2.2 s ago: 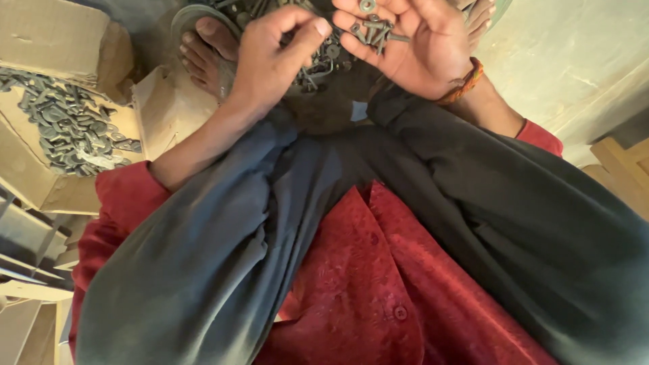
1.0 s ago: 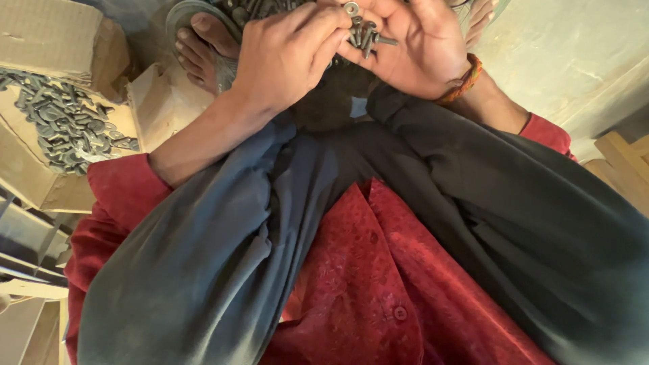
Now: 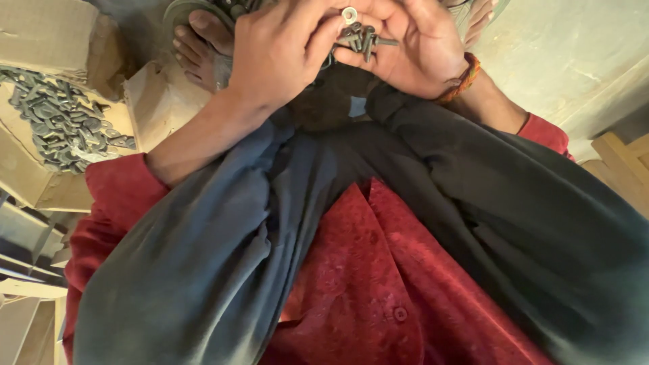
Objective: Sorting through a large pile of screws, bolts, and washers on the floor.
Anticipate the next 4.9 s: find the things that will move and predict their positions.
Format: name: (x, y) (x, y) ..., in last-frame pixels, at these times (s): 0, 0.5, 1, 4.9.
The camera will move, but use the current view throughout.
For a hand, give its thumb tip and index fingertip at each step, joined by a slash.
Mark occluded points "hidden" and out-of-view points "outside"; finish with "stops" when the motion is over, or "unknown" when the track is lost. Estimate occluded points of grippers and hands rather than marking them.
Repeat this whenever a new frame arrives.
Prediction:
handful of dark screws and bolts: (360, 40) (361, 43) (389, 15) hidden
left hand: (337, 21)/(338, 4) (335, 23)/(328, 18) (292, 2)/(316, 1) (295, 21)/(292, 21)
right hand: outside/(346, 7) outside/(338, 7) outside/(379, 1) (370, 18)/(374, 18)

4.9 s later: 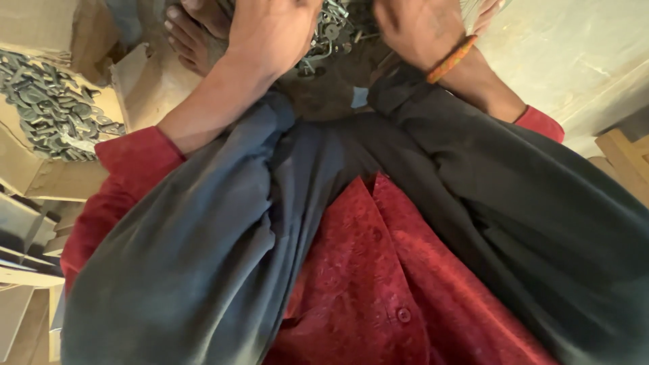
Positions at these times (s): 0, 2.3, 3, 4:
left hand: (309, 9)/(305, 9) outside/(286, 7) outside/(337, 3) (335, 10)/outside

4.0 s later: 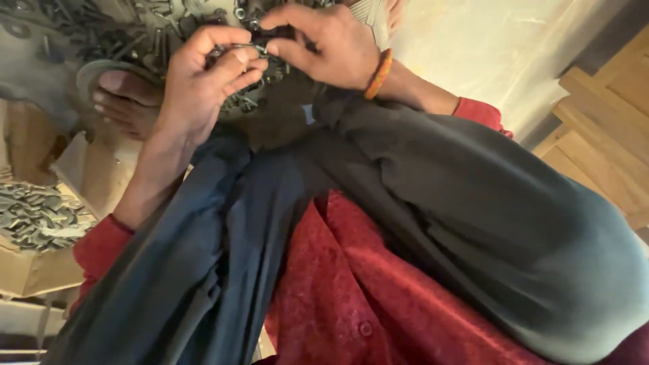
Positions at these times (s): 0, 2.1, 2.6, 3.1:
left hand: (240, 52)/(245, 37) (221, 58)/(224, 58) (219, 53)/(224, 49) (223, 55)/(227, 55)
right hand: (276, 44)/(270, 21) (277, 68)/(252, 49) (279, 37)/(285, 32) unknown

